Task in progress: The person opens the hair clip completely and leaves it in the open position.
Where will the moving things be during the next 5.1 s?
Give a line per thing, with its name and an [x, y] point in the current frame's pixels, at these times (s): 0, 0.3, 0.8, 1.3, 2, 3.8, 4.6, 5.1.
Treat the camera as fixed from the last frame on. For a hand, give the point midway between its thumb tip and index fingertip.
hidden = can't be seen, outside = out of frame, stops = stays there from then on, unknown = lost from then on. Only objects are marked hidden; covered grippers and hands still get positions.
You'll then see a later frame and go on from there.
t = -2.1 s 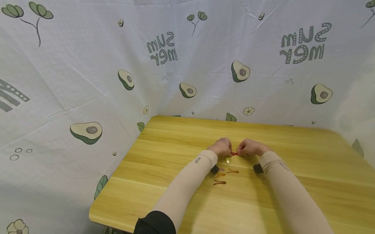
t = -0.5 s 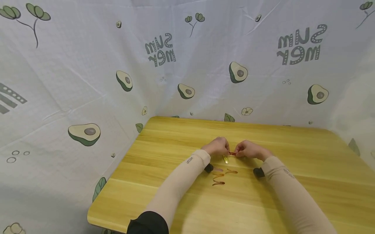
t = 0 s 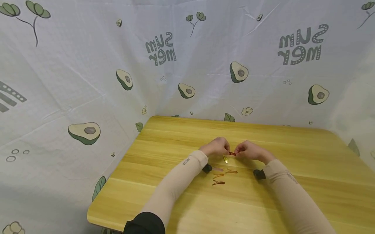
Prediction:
red hair clip: [233, 153] [232, 154] [233, 157] [234, 157] [234, 157] [233, 162] [233, 168] [233, 171]
right hand: [244, 156] [244, 157] [244, 160] [244, 160] [245, 160] [245, 165] [245, 172] [246, 175]

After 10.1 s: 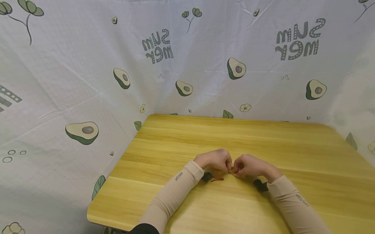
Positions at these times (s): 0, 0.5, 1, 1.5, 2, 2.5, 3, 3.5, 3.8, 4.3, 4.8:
left hand: [233, 173] [234, 171] [233, 164] [230, 159] [231, 154] [230, 153] [230, 155] stops

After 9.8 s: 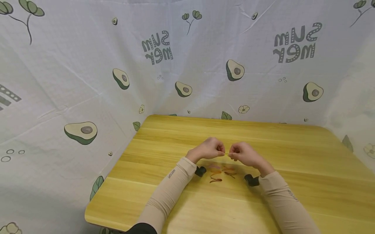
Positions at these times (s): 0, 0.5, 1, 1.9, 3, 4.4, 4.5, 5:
yellow hair clip: [227, 155] [228, 156] [229, 158] [229, 163] [231, 171] [232, 177] stops
left hand: [231, 155] [232, 157] [233, 160] [233, 165] [235, 174] [235, 180] stops
right hand: [237, 157] [239, 159] [240, 161] [241, 165] [245, 174] [244, 179] stops

